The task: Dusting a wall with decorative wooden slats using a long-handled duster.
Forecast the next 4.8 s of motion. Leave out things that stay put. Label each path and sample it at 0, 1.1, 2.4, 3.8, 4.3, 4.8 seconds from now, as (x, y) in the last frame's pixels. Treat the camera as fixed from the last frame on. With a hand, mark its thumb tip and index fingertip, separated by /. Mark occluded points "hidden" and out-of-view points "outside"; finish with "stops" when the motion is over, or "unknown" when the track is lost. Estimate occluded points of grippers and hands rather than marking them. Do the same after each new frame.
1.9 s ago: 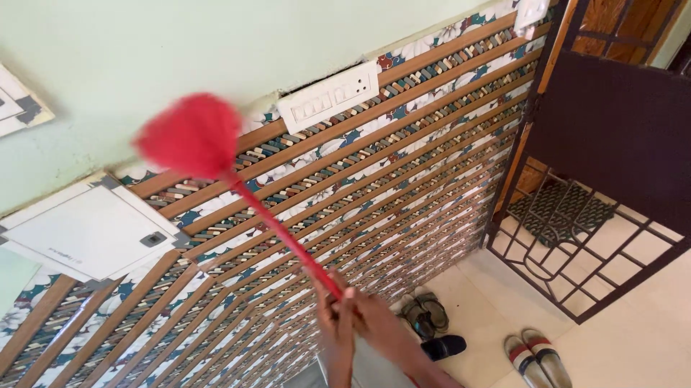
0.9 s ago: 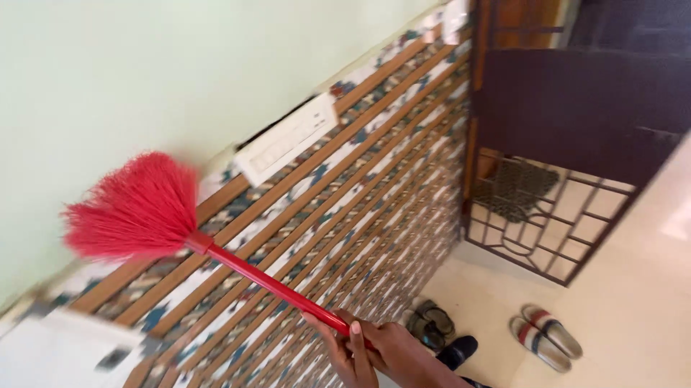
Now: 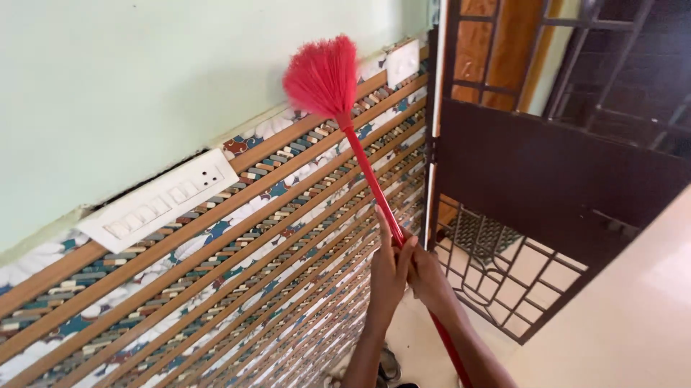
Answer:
red long-handled duster: (374, 184) (339, 185) (435, 137) (399, 162) (280, 233) (346, 191)
left hand: (410, 239)/(373, 210) (382, 231)/(336, 228) (472, 186)/(440, 164) (437, 194)/(390, 187) (332, 260)/(287, 261) (387, 224)/(349, 214)
right hand: (402, 252)/(395, 255) (388, 244)/(384, 251) (461, 204)/(457, 209) (430, 221)/(427, 213) (338, 261)/(328, 275) (391, 240)/(384, 253)

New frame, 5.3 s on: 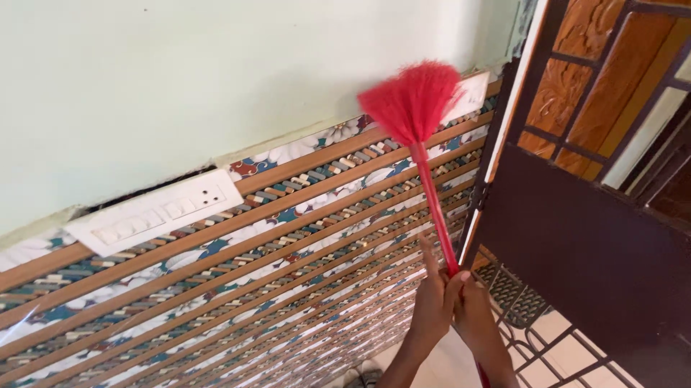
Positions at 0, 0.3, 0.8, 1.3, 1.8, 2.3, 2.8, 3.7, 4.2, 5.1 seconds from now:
red long-handled duster: (435, 208) (360, 227) (406, 205) (344, 239) (304, 280) (340, 253) (233, 224) (304, 260) (368, 232) (381, 224)
left hand: (463, 269)/(413, 240) (401, 282)/(353, 261) (408, 292)/(388, 264) (376, 275)/(390, 270) (363, 296)/(350, 305) (382, 313)/(371, 292) (357, 308)/(320, 290) (398, 382)/(409, 363) (406, 368)/(377, 324) (403, 315)/(356, 255)
right hand: (453, 283)/(447, 283) (397, 301)/(394, 292) (421, 271)/(420, 260) (382, 312)/(375, 308) (376, 354)/(382, 344) (396, 330)/(385, 296) (300, 276)/(283, 247) (338, 329)/(341, 296) (376, 304)/(386, 269) (384, 281)/(389, 250)

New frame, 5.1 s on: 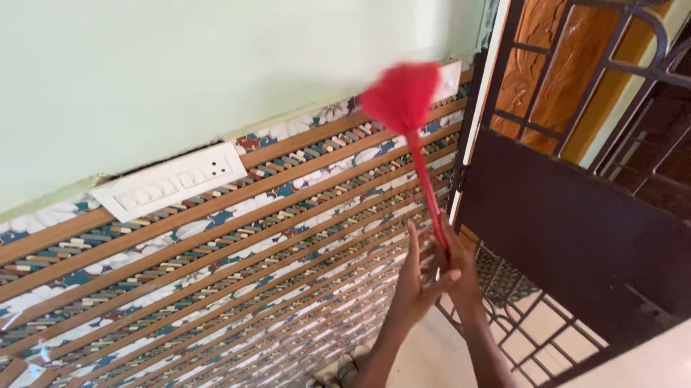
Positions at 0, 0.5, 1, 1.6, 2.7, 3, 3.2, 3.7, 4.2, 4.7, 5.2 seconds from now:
red long-handled duster: (428, 192) (315, 224) (471, 149) (314, 228) (228, 246) (176, 264) (240, 240) (401, 183) (282, 215) (258, 275) (246, 290)
left hand: (455, 272)/(406, 220) (372, 256)/(325, 241) (411, 242)/(367, 219) (355, 278)/(328, 259) (292, 338)/(254, 303) (236, 368)/(201, 333) (274, 339)/(256, 301) (332, 304)/(336, 272) (329, 313)/(324, 286) (254, 303)/(249, 287) (180, 253)/(197, 242)
right hand: (432, 245)/(434, 218) (359, 266)/(343, 238) (463, 187)/(471, 164) (342, 268)/(336, 234) (242, 268)/(236, 233) (185, 284)/(182, 250) (246, 260)/(248, 228) (394, 193)/(404, 167) (280, 221)/(278, 191) (255, 285)/(243, 242) (315, 352)/(301, 311)

